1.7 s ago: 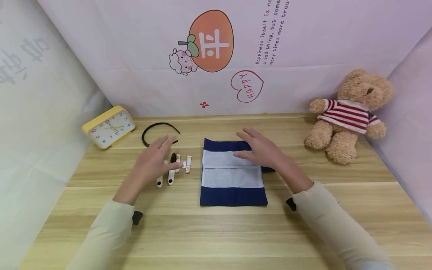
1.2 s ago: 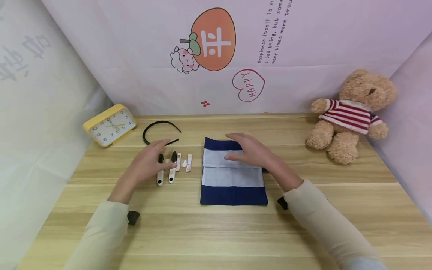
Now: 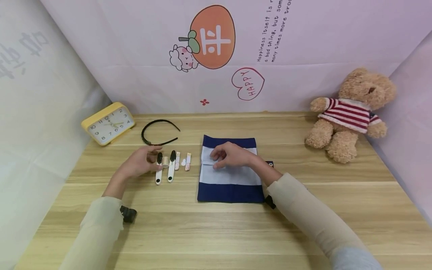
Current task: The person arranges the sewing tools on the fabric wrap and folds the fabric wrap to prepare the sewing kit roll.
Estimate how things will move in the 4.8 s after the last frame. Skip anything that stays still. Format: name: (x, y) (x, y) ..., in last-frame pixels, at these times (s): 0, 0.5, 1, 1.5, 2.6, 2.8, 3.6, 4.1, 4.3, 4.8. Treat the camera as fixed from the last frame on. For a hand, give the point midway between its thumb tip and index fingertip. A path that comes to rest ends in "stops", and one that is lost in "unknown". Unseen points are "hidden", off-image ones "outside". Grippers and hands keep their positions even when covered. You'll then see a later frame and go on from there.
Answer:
white thread snips with black tip: (159, 169) (159, 168) (155, 165) (159, 160) (192, 149) (197, 147) (208, 143) (209, 149) (209, 152) (209, 159)
left hand: (167, 158) (167, 160) (163, 155) (165, 149) (197, 137) (201, 135) (211, 132) (213, 138) (214, 141) (215, 148)

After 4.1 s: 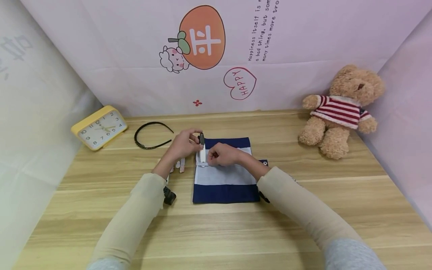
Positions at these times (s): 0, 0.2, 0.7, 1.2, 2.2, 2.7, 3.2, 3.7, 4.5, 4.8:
white thread snips with black tip: (203, 150) (203, 153) (203, 160) (203, 166) stops
small beige thread spool: (159, 165) (159, 165) (159, 165) (159, 165) (159, 165) (159, 165) (160, 164) (161, 164) (164, 154) (172, 150)
left hand: (207, 139) (208, 142) (209, 149) (209, 155) (202, 148) (184, 147) (168, 154) (167, 163) (170, 152) (179, 149)
right hand: (214, 164) (214, 164) (214, 164) (214, 163) (215, 162) (221, 162) (224, 164) stops

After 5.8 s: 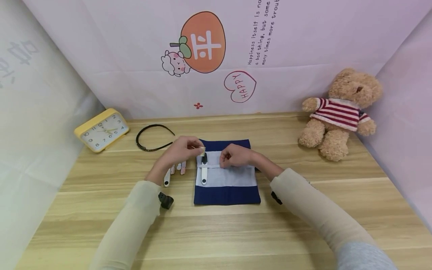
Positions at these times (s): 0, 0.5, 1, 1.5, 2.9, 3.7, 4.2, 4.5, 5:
small beige thread spool: (203, 151) (212, 155) (215, 158) (215, 158) (216, 162) stops
left hand: (208, 149) (217, 153) (220, 155) (222, 156) (221, 158) stops

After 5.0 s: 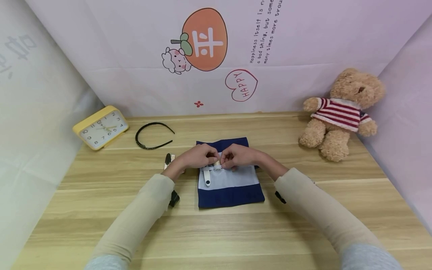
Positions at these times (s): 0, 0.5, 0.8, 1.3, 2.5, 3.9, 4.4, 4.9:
white thread snips with black tip: (167, 160) (167, 160) (167, 160) (167, 160) (169, 170) (185, 151) (200, 150) (215, 146)
left hand: (222, 161) (222, 158) (215, 155) (190, 153) (175, 158) (190, 138) (205, 137) (218, 132)
right hand: (226, 167) (227, 165) (230, 163) (236, 162) (236, 167) stops

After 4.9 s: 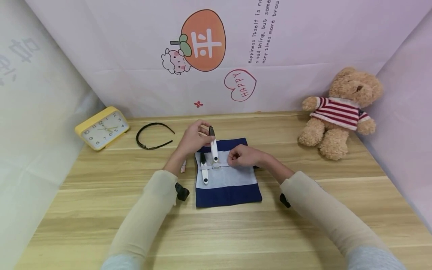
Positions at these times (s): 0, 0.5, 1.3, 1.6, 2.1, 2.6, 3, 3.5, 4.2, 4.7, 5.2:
white thread snips with black tip: (213, 145) (220, 144) (223, 156) (224, 160) (223, 164) stops
left hand: (218, 132) (222, 133) (226, 145) (228, 148) (228, 153) (228, 155) (227, 152) (211, 147) (181, 156) (181, 159) (179, 156)
right hand: (235, 164) (233, 164) (233, 164) (233, 164) (231, 164) (232, 165) (232, 164) (239, 158) (243, 162) (240, 166) (239, 168)

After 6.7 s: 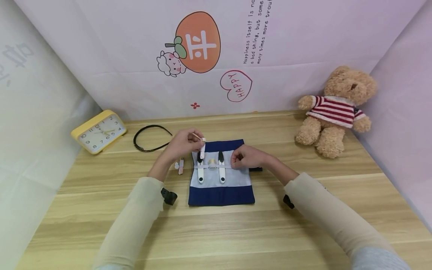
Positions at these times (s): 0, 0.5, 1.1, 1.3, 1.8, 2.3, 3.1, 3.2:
small white and pink sewing tool: (203, 149) (217, 149) (224, 150) (226, 154) (228, 158) (229, 166) stops
left hand: (208, 141) (221, 142) (227, 145) (229, 148) (231, 152) (233, 159) (233, 158) (233, 155)

